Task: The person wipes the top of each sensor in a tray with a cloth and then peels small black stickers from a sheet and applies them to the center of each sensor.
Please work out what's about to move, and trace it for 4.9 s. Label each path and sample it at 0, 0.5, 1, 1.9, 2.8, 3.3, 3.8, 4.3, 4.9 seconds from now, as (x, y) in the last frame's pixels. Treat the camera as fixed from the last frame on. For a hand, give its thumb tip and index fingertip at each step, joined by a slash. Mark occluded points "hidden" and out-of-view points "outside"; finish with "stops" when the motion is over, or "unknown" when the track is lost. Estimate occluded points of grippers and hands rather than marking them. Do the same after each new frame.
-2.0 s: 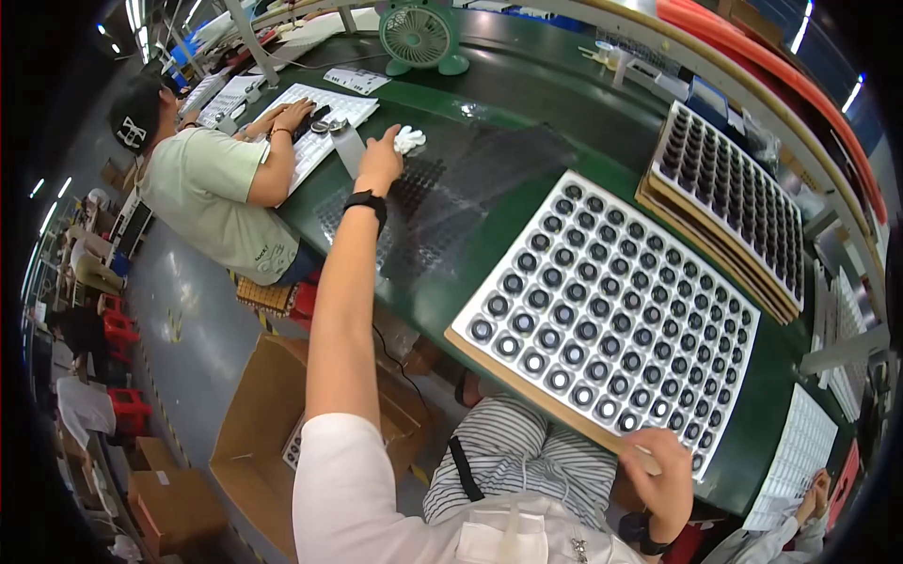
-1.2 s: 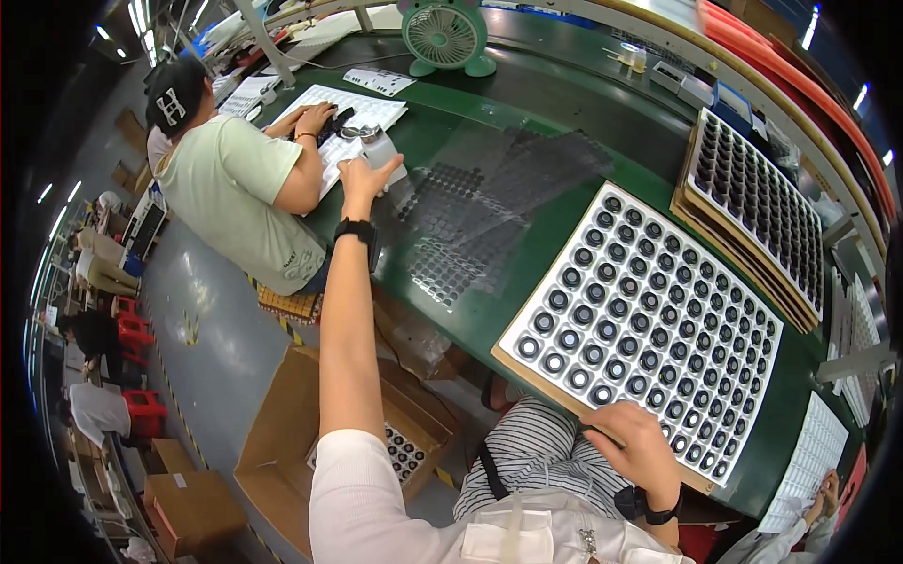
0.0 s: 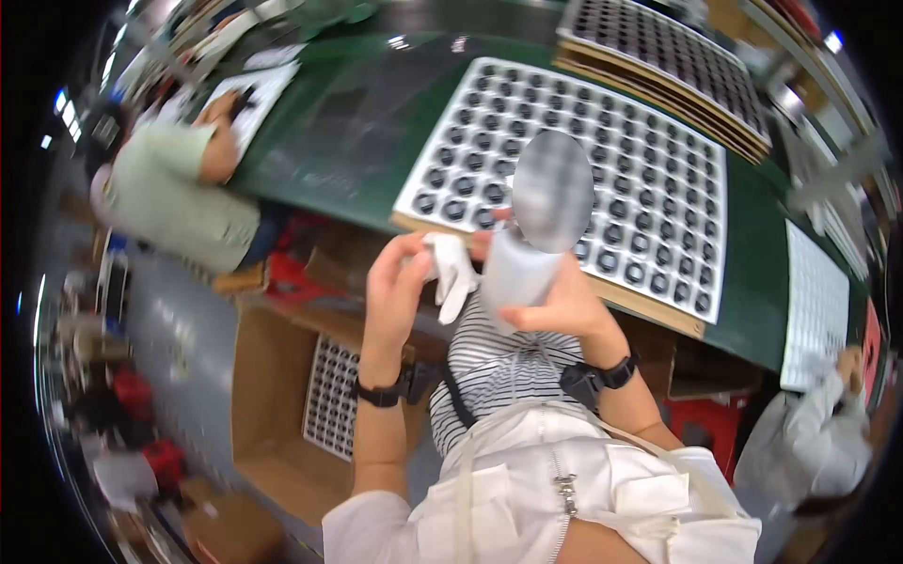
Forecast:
white wiping cloth: (450, 271) (451, 254) (459, 227) (349, 243) (327, 243) (329, 240) (318, 226) (274, 206) (320, 301)
plastic solvent bottle with metal cap: (522, 268) (546, 278) (564, 216) (397, 206) (333, 206) (330, 199) (336, 184) (390, 20) outside
left hand: (424, 263)/(427, 243) (476, 255)/(471, 225) (438, 219)/(438, 197) (337, 239)/(336, 224) (311, 240)/(325, 232) (313, 238)/(327, 230) (299, 230)/(313, 218) (251, 216)/(268, 199) (297, 302)/(314, 291)
right hand: (506, 306)/(501, 221) (522, 335)/(533, 236) (522, 264)/(561, 177) (409, 224)/(388, 183) (359, 186)/(321, 188) (349, 184)/(320, 185) (358, 182)/(328, 168) (365, 43)/(393, 8) outside

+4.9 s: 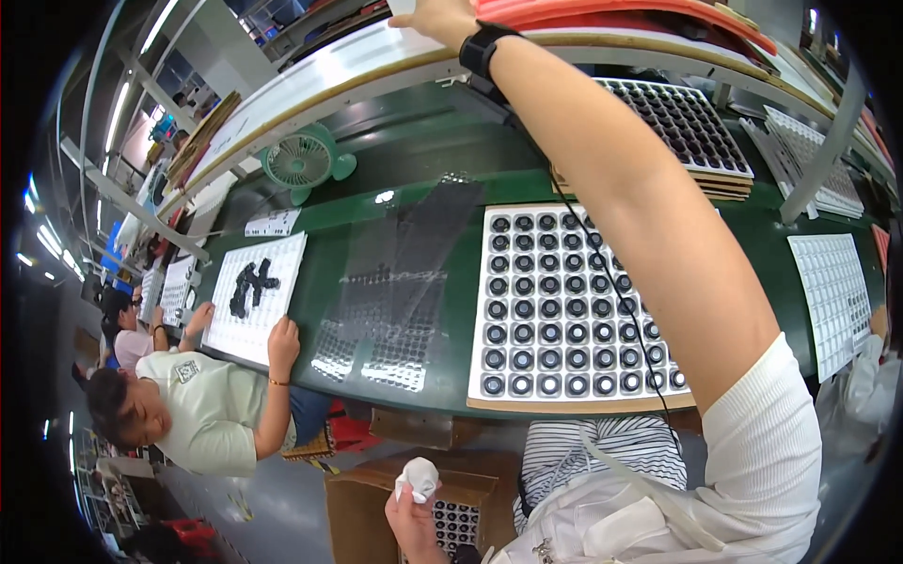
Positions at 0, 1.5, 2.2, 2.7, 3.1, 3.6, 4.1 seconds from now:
white wiping cloth: (419, 478) (482, 425) (483, 378) (501, 355) (516, 335) (449, 365) (497, 376)
left hand: (400, 485)/(410, 470) (483, 436)/(475, 416) (475, 387)/(469, 372) (505, 349)/(465, 292) (523, 323)/(458, 287) (453, 367)/(422, 347) (486, 382)/(485, 368)
right hand: (382, 22)/outside (798, 229)/(806, 217) (835, 203)/(822, 204) (838, 185)/(823, 186) (848, 191)/(835, 190) (838, 186)/(828, 192) (818, 253)/(806, 235)

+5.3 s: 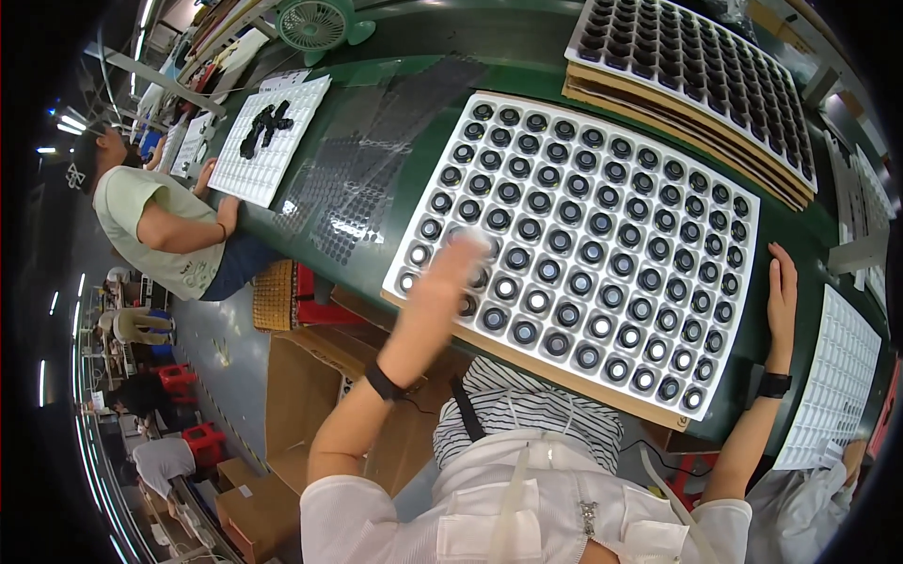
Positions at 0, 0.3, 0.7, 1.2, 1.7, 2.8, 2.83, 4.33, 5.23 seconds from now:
white wiping cloth: (476, 241) (542, 321) (541, 333) (592, 343) (621, 364) (754, 254) (751, 215) outside hidden
left hand: (479, 294)/(505, 267) (499, 334)/(528, 309) (501, 344)/(520, 317) (565, 366)/(589, 340) (594, 378)/(622, 365) (747, 283)/(731, 280) (747, 237)/(739, 229) outside (421, 253)/(412, 233)
right hand: (776, 263)/(775, 245) (776, 264)/(776, 244) (776, 262)/(778, 242) (778, 260)/(782, 239) (779, 259)/(782, 238) (774, 259)/(780, 240) (773, 257)/(779, 239) (775, 262)/(774, 248) (725, 357)/(737, 331)

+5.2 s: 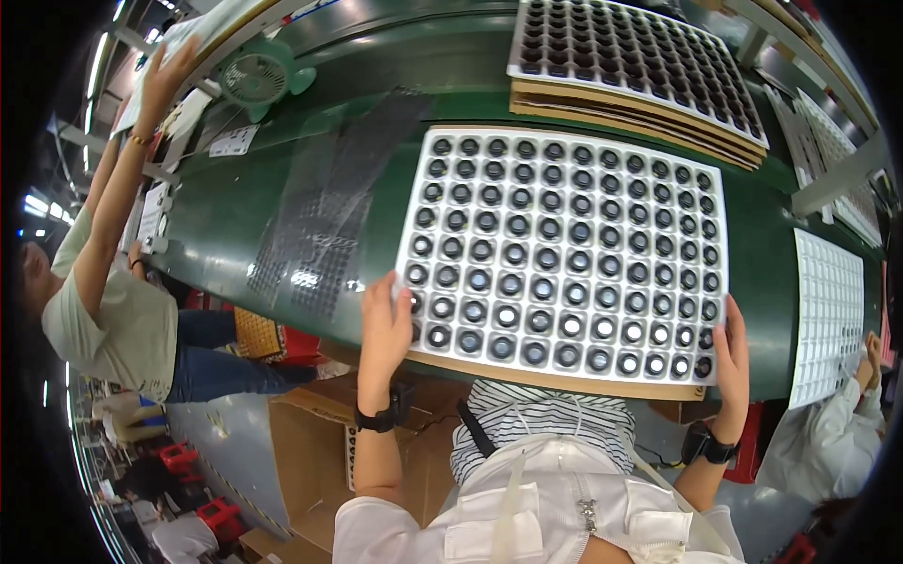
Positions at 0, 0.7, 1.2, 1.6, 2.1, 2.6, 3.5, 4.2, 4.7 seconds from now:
clear sheet of black round stickers: (302, 209) (314, 199) (339, 215) (349, 219) (344, 213) (335, 219) (497, 316) (488, 328) (371, 535)
pile of clear sticker backing sheets: (346, 204) (350, 197) (372, 202) (380, 215) (378, 228) (378, 228) (398, 221) (391, 270) (391, 270)
left hand: (405, 293)/(392, 275) (319, 213)/(280, 215) (386, 247)/(342, 238) (383, 247)/(346, 238) (350, 243)/(325, 242) (313, 217)/(310, 203) (376, 234)/(371, 200) (454, 366)/(391, 281) (375, 526)/(299, 452)
right hand: (720, 326)/(725, 299) (746, 369)/(764, 342) (735, 359)/(755, 328) (724, 360)/(748, 326) (711, 348)/(737, 307) (468, 388)/(458, 327) (545, 349)/(562, 292) (543, 367)/(538, 331) (501, 493)/(477, 453)

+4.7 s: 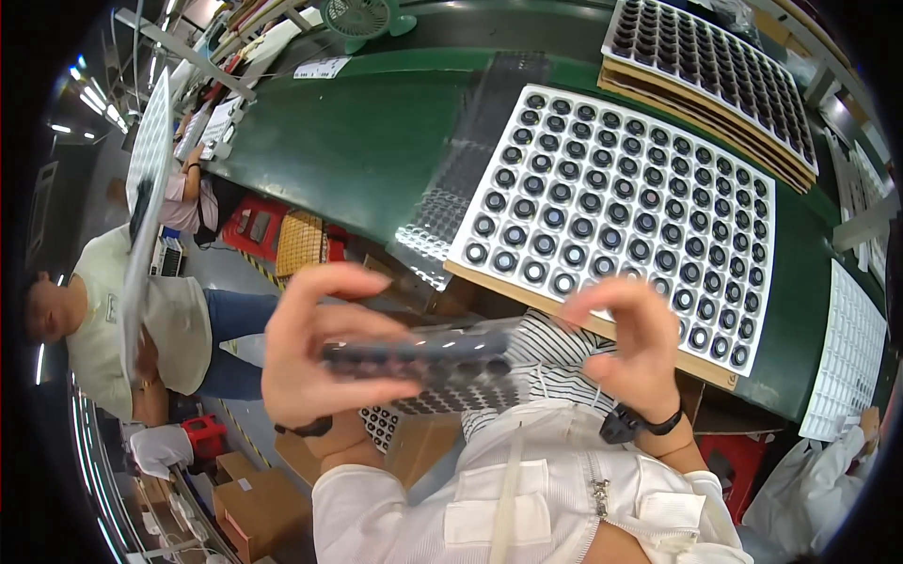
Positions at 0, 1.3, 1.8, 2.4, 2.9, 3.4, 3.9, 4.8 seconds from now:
clear sheet of black round stickers: (430, 367) (574, 332) (579, 366) (588, 350) (568, 324) (585, 336) (589, 346) (606, 364)
left hand: (408, 404)/(362, 288) (560, 333)/(549, 319) (569, 359)/(563, 341) (578, 356)/(571, 337) (553, 318)/(536, 309) (576, 331)/(560, 317) (583, 344)/(569, 328) (606, 356)/(594, 341)
right hand: (550, 392)/(538, 338) (600, 345)/(606, 328) (605, 315)/(614, 309) (603, 310)/(610, 303) (596, 341)/(603, 315) (596, 356)/(603, 333) (601, 356)/(609, 344) (628, 321)/(637, 317)

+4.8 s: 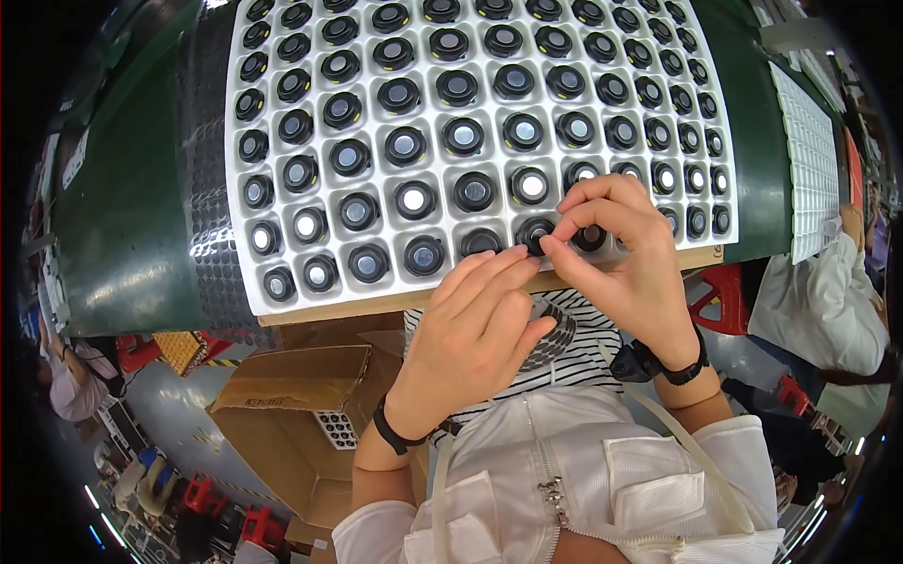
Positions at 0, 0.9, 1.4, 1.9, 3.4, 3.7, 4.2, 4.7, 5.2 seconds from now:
clear sheet of black round stickers: (553, 334) (536, 325) (571, 319) (601, 332) (612, 308) (614, 303) (603, 312) (578, 308) (571, 318)
left hand: (547, 319)/(519, 308) (518, 312)/(494, 316) (539, 285)/(525, 286) (587, 316)/(570, 306) (600, 259)/(571, 265) (599, 257)/(571, 262) (581, 264)/(563, 265) (529, 257)/(513, 263) (541, 265)/(524, 272)
right hand: (556, 247)/(568, 236) (554, 330)/(560, 295) (604, 311)/(618, 290) (600, 245)/(614, 234) (606, 192)/(614, 178) (592, 193)/(604, 180) (608, 281)/(614, 257) (599, 282)/(606, 258) (548, 189)/(558, 181)

